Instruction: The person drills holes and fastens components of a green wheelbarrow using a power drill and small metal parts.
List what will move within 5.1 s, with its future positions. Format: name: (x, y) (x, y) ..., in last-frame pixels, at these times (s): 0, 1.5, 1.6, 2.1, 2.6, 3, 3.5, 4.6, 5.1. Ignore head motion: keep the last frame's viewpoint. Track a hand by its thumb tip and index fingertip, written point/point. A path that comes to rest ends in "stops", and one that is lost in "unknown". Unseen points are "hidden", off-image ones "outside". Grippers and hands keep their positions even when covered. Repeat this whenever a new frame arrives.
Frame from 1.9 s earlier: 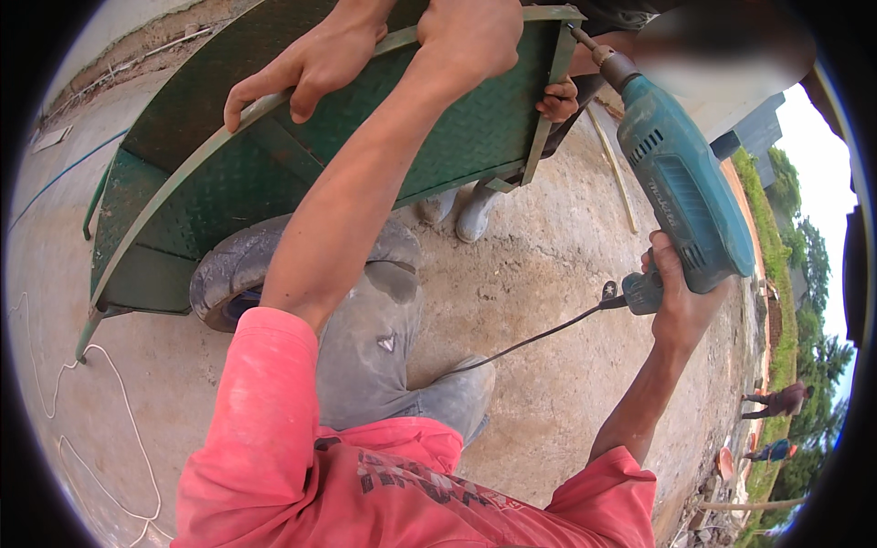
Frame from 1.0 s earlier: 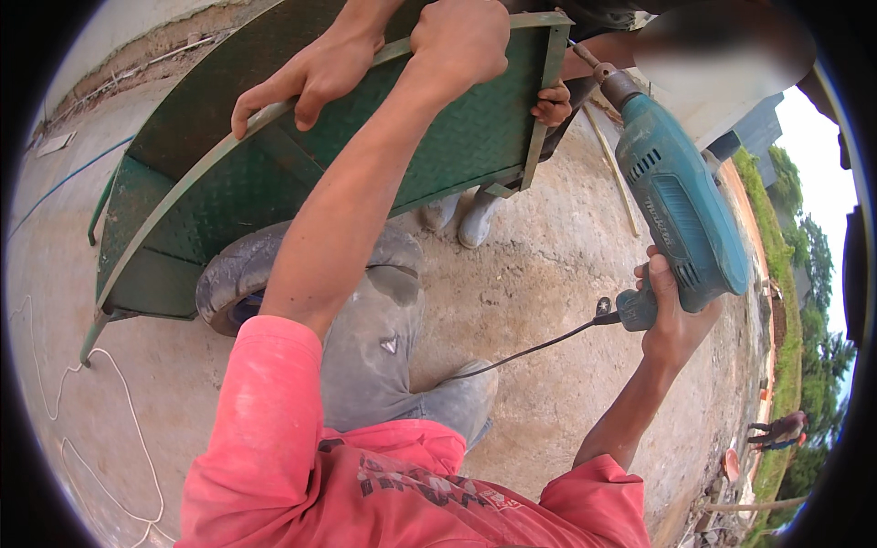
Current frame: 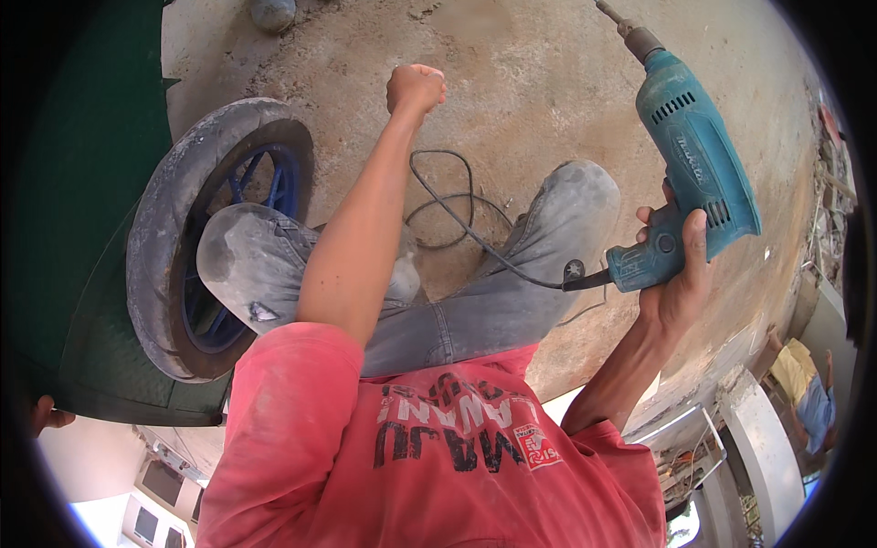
teal corded power drill: (692, 148) (626, 161) (639, 154) (704, 135) outside hidden hidden hidden hidden
small silver screw: hidden (493, 86) (494, 54) outside hidden hidden hidden hidden hidden
left hand: (441, 80)/(441, 81) (490, 82)/(494, 88) (486, 51)/(494, 58) outside unknown
right hand: (698, 211)/(689, 180) (628, 183)/(618, 181) (644, 190)/(630, 185) (728, 270)/(693, 169) (692, 234)/(630, 61) unknown

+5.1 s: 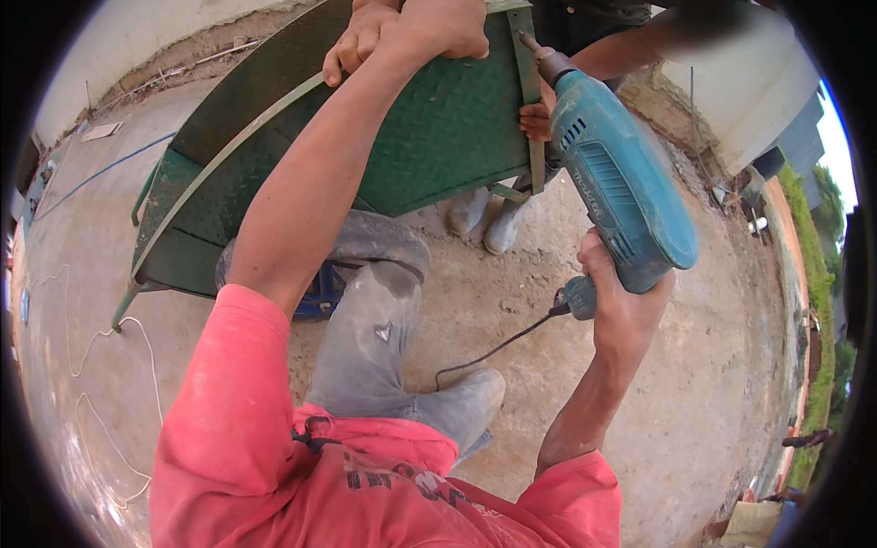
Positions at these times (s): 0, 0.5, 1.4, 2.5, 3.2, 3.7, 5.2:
teal corded power drill: (615, 175) (621, 178) (630, 176) stops
right hand: (585, 240)/(611, 218) (592, 243)/(613, 217) (607, 239)/(650, 220) (599, 249)/(653, 212) (608, 245)/(647, 223) (606, 250)/(657, 225) (605, 250)/(665, 221)

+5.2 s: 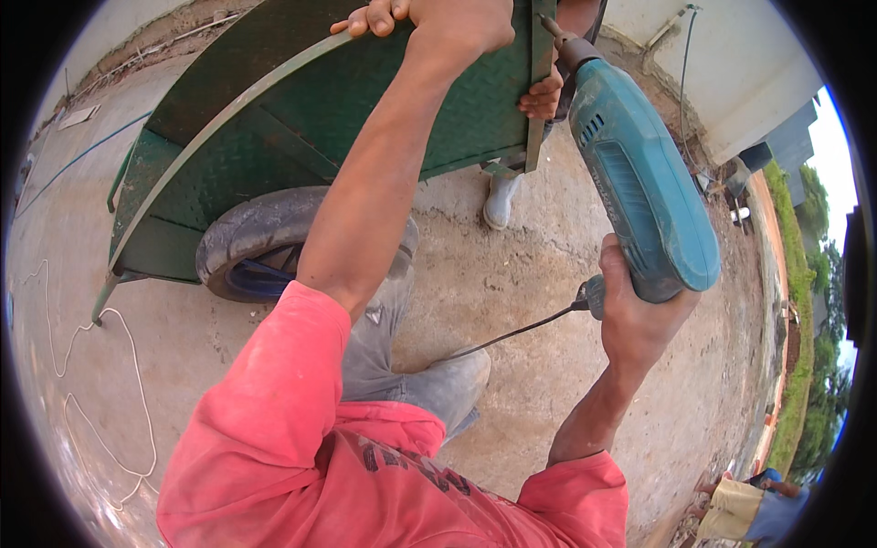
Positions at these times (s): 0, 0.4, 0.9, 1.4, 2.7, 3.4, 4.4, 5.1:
teal corded power drill: (637, 175) (636, 177) (640, 177) (637, 181) (633, 166) (597, 331) (562, 472) (541, 496)
left hand: (480, 12)/(476, 5) (480, 13)/(476, 6) (481, 13)/(477, 6) (484, 15)/(481, 9) (480, 18)/(477, 11) (480, 3)/(478, 0) (537, 304)/(535, 292) (491, 376)/(494, 376)
right hand: (609, 241)/(669, 217) (608, 238)/(668, 211) (613, 237)/(668, 208) (611, 244)/(669, 196) (619, 232)/(672, 162) (581, 366)/(600, 356) (547, 478)/(551, 478) (524, 505)/(530, 510)

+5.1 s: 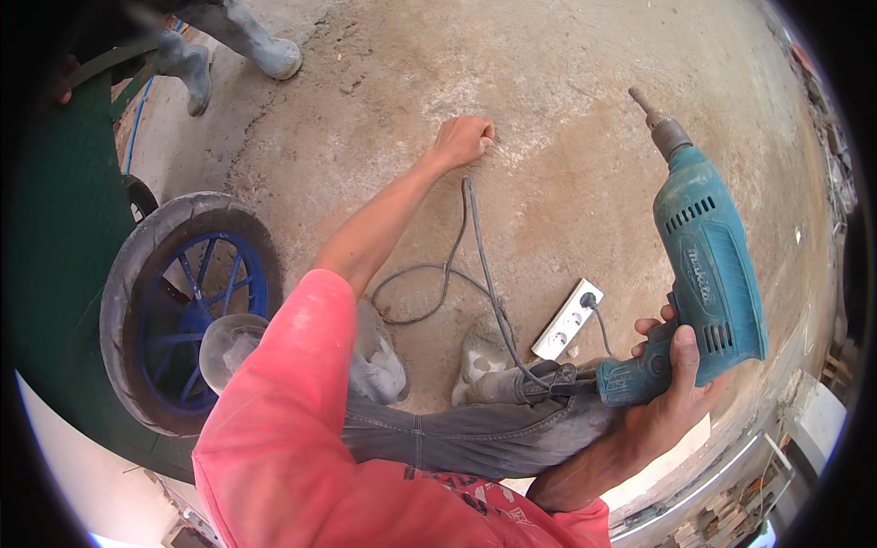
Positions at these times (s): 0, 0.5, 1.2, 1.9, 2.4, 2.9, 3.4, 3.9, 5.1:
teal corded power drill: (704, 260) (694, 251) (626, 242) (568, 314) (568, 323) (578, 321) (574, 316) (458, 203) hidden
small silver screw: hidden hidden (275, 70) (156, 125) (109, 152) (119, 157) (104, 144) (151, 61) hidden
left hand: (483, 144)/(485, 140) (482, 153)/(483, 149) (246, 67)/(265, 64) (116, 158)/(149, 112) (89, 193)/(102, 129) (95, 195)/(104, 140) (85, 187)/(113, 111) unknown
right hand: (689, 318)/(707, 295) (666, 327)/(690, 288) (618, 346)/(651, 277) (567, 453)/(638, 304) (570, 468)/(620, 304) (572, 469)/(614, 309) (571, 469)/(607, 311) (480, 375)/(492, 247) unknown

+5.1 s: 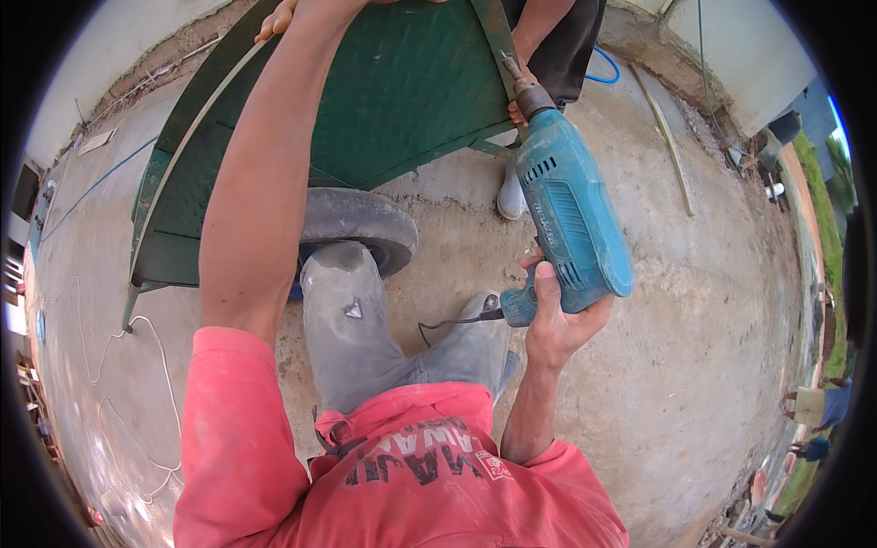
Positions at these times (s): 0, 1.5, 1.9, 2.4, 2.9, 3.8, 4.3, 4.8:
teal corded power drill: (571, 210) (568, 201) (573, 202) (579, 202) (581, 202) (577, 203) (578, 201) (605, 227)
small silver screw: (503, 56) (498, 52) (497, 53) (497, 53) (499, 55) (497, 55) (501, 54) (529, 62)
left hand: outside outside outside outside outside outside outside (446, 43)/(431, 29)
right hand: (539, 263)/(582, 243) (540, 257)/(585, 241) (546, 256)/(590, 242) (548, 257)/(596, 242) (550, 257)/(599, 240) (547, 256)/(592, 241) (543, 255)/(593, 238) (583, 279)/(600, 251)

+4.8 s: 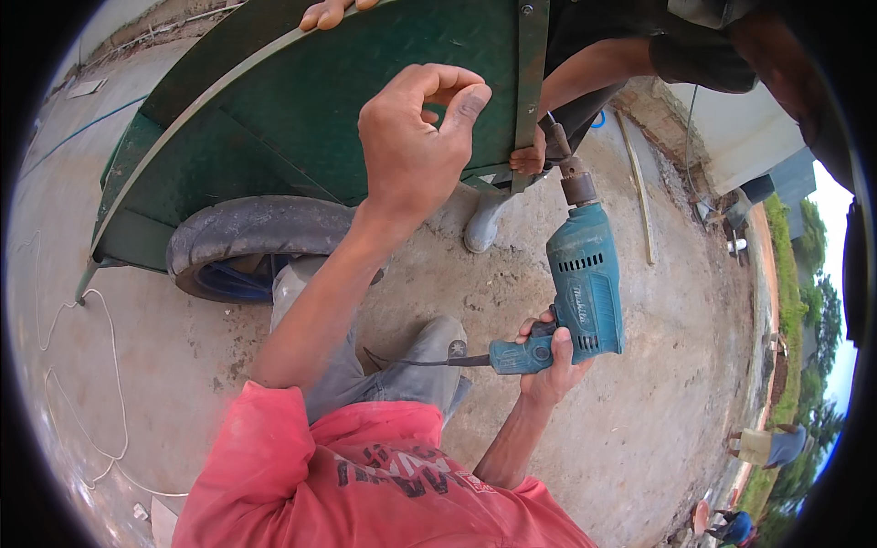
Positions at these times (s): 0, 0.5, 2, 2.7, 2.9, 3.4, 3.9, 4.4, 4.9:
teal corded power drill: (585, 284) (571, 347) (573, 357) (567, 356) (564, 354) (558, 346) (556, 340) (559, 342) (583, 289)
small silver screw: (548, 116) (610, 228) (585, 220) (595, 233) (583, 228) (581, 211) (584, 214) (587, 210) (557, 130)
left hand: (494, 91)/(480, 70) (607, 234)/(611, 208) (571, 212)/(585, 221) (589, 231)/(590, 229) (579, 228)/(579, 225) (570, 217)/(574, 212) (582, 199)/(585, 185) (581, 203)/(580, 169) outside
right hand: (559, 329)/(575, 303) (557, 398)/(541, 353) (555, 415)/(539, 368) (550, 411)/(534, 369) (546, 409)/(533, 364) (542, 404)/(531, 355) (546, 397)/(525, 352) (546, 399)/(527, 356) (554, 335)/(583, 313)

